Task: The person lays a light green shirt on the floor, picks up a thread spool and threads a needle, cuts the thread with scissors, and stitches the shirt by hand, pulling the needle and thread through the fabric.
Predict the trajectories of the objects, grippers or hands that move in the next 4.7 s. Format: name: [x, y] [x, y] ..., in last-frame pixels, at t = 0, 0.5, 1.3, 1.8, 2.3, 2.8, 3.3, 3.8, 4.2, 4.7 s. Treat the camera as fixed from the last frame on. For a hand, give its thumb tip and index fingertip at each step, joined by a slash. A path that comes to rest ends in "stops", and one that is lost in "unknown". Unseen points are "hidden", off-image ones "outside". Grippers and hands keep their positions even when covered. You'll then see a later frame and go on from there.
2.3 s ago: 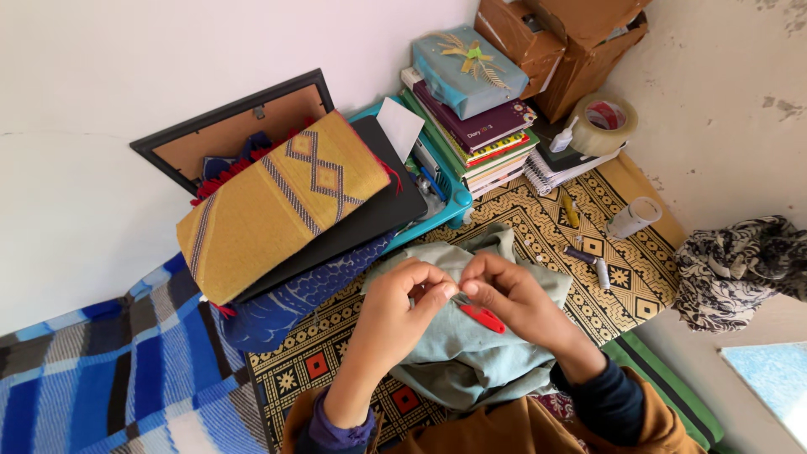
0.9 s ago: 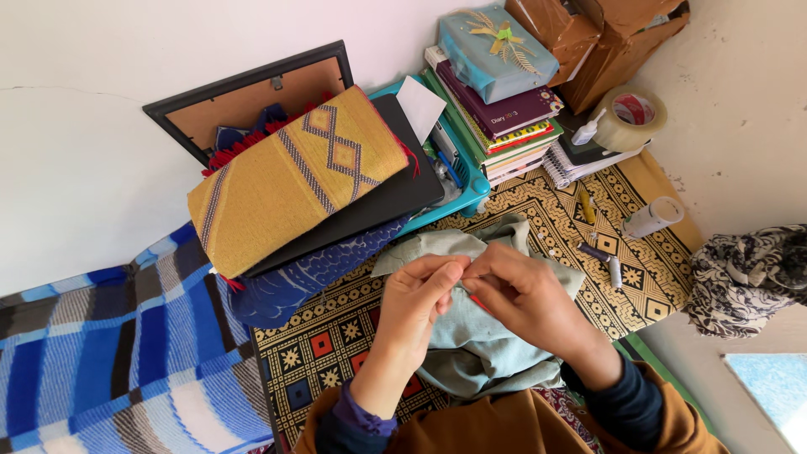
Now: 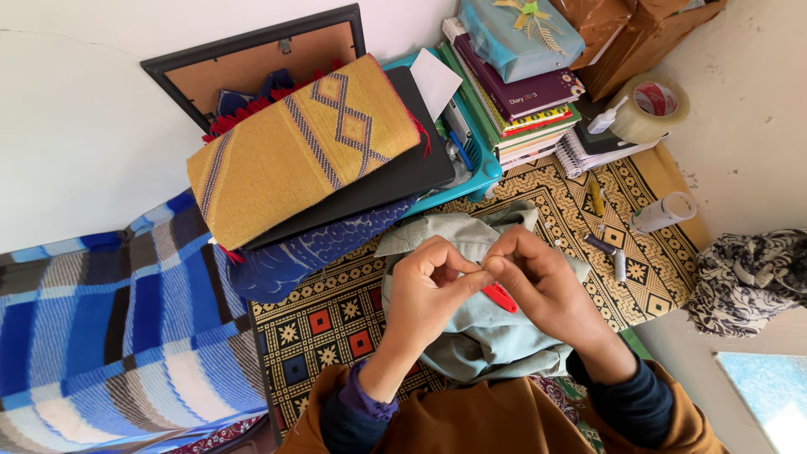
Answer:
needle with white thread: [483, 269] [473, 260] [473, 262] [453, 240] [518, 251] [653, 257] [404, 265] [400, 278] [423, 280] [447, 286]
small white button: [557, 242] [557, 242] [557, 242] [557, 242] [557, 242] [557, 242] [556, 242] [566, 229] [491, 271] [483, 280]
left hand: [490, 276]/[466, 283] [467, 265]/[450, 265] [438, 276]/[445, 276] [350, 230]/[345, 231] [412, 251]/[411, 252] [483, 279]/[489, 278] [386, 263]/[391, 257] [403, 281]/[386, 261] [421, 283]/[418, 283] [435, 291]/[434, 293]
right hand: [494, 265]/[492, 268] [483, 266]/[480, 263] [504, 258]/[503, 256] [542, 250]/[535, 256] [637, 254]/[628, 233] [785, 240]/[769, 234] [541, 243]/[545, 238] [561, 233]/[563, 233] [492, 277]/[495, 274] [473, 288]/[474, 286]

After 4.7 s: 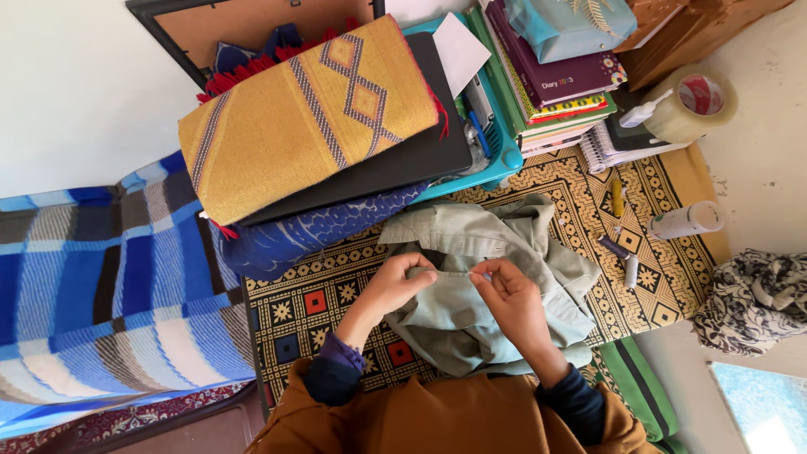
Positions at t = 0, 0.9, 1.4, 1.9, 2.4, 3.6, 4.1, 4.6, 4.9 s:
small white button: [488, 276] [443, 277] [446, 272] [443, 271] hidden hidden hidden hidden hidden
right hand: [474, 279]/[476, 276] [450, 285]/[451, 277] [460, 275]/[458, 267] [470, 252]/[476, 238] [446, 263]/[445, 256] [457, 282]/[451, 267] [456, 278]/[458, 270] [450, 282]/[452, 275] [452, 282]/[449, 272]

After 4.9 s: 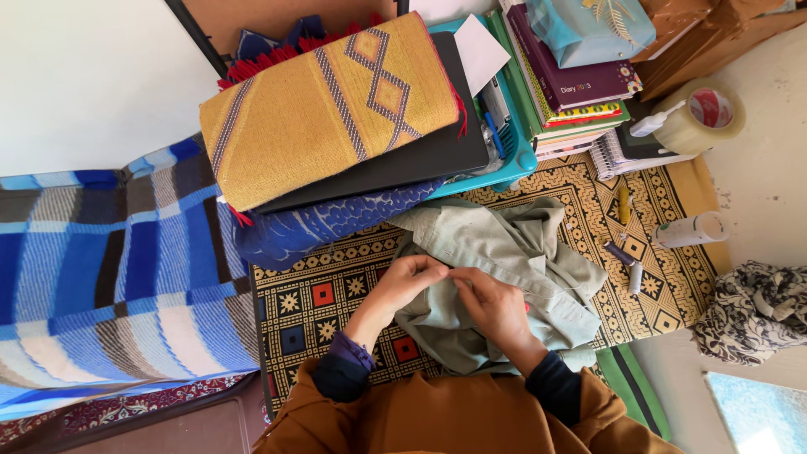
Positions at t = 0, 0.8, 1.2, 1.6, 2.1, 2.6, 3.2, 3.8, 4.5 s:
needle with white thread: [450, 274] [465, 268] [473, 268] [460, 269] [460, 270] [459, 269] [458, 270] [516, 277] [484, 316]
left hand: [444, 271]/[446, 276] [454, 269]/[452, 262] [456, 275]/[453, 270] [452, 277]/[448, 273] [450, 276]/[449, 273] [447, 274]/[449, 272] [445, 275]/[447, 272] [445, 252]/[448, 248] [445, 270]/[447, 268]
right hand: [458, 281]/[455, 272] [472, 275]/[474, 272] [492, 268]/[487, 263] [469, 275]/[464, 271] [466, 274]/[463, 269] [463, 274]/[462, 269] [462, 273]/[459, 264] [518, 276]/[509, 275] [489, 320]/[494, 317]

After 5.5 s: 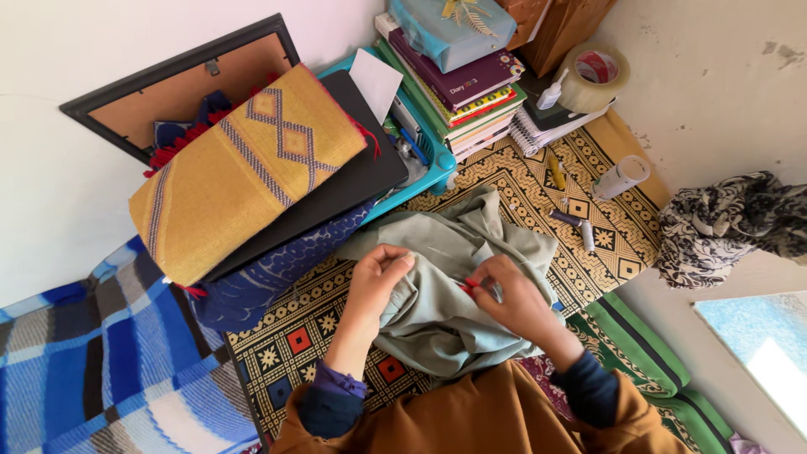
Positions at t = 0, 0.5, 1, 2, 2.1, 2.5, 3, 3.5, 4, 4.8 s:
red thread snips: [470, 286] [537, 215] [521, 215] stops
needle with white thread: [419, 259] [422, 260] [437, 267] [428, 273] [425, 274] [482, 239] [559, 203] [493, 227] [430, 281] [432, 282]
left hand: [409, 260]/[410, 257] [415, 264]/[417, 261] [425, 278]/[426, 273] [429, 278]/[428, 275] [418, 275]/[417, 271] [397, 266]/[398, 262] [385, 263]/[385, 260] [405, 271]/[403, 264] [413, 277]/[412, 269] [413, 279]/[413, 270]
right hand: [476, 290]/[477, 279] [537, 210]/[532, 197] [459, 269]/[449, 248] [436, 288]/[434, 279] [444, 281]/[442, 277] [521, 226]/[515, 225] [602, 197]/[598, 198] [504, 227]/[499, 221] [440, 289]/[440, 279] [444, 293]/[443, 284]

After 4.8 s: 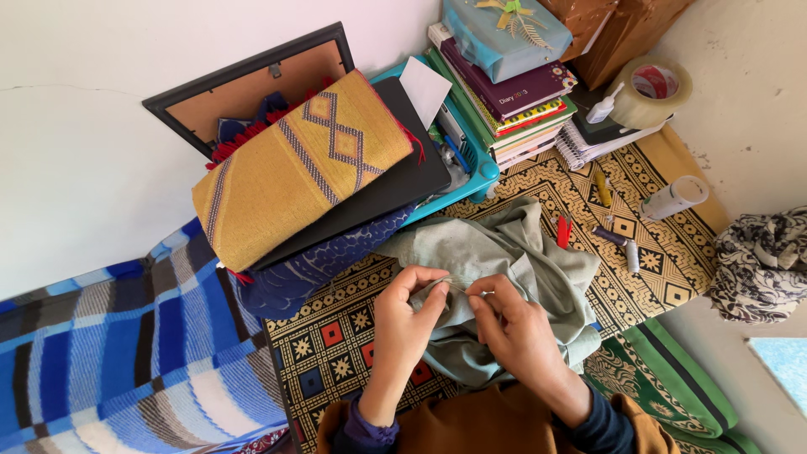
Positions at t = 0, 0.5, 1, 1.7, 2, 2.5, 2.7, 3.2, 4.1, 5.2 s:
needle with white thread: [464, 290] [464, 291] [458, 297] [458, 293] [459, 304] [462, 291] [460, 292] [460, 292] [469, 280] [540, 216]
small white button: [485, 293] [486, 293] hidden hidden hidden [467, 290] [465, 291] [466, 294] [469, 301] [465, 292]
left hand: [445, 285]/[446, 276] [446, 286]/[446, 278] [451, 284]/[449, 275] [454, 287]/[450, 280] [446, 283]/[441, 277] [458, 297]/[454, 289] [458, 300]/[452, 290] [457, 299]/[452, 293] [462, 306]/[456, 300] [455, 300]/[460, 288]
right hand: [475, 303]/[475, 294] [474, 302]/[474, 293] [467, 306]/[460, 305] [466, 299]/[460, 304] [464, 309]/[465, 320] [468, 297]/[462, 286] [466, 302]/[464, 289] [471, 296]/[465, 293] [481, 255]/[470, 263] [576, 203]/[565, 208]

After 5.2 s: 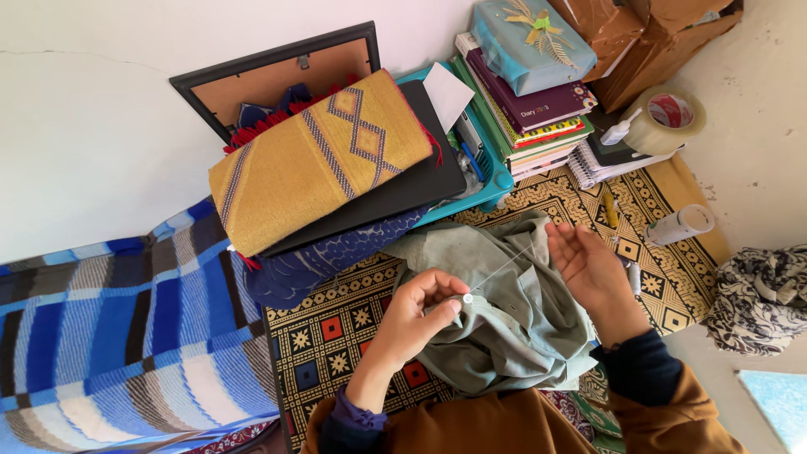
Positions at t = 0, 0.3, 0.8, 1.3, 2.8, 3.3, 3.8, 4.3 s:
needle with white thread: [545, 232] [560, 232] [568, 232] [585, 227] [478, 304] [477, 292] [502, 272] [475, 285]
right hand: [581, 222]/[570, 226] [599, 221]/[591, 222] [605, 218]/[598, 222] [604, 203]/[602, 199] [483, 309]/[482, 307] [485, 298]/[486, 297] [510, 272]/[500, 269] [487, 285]/[481, 282]

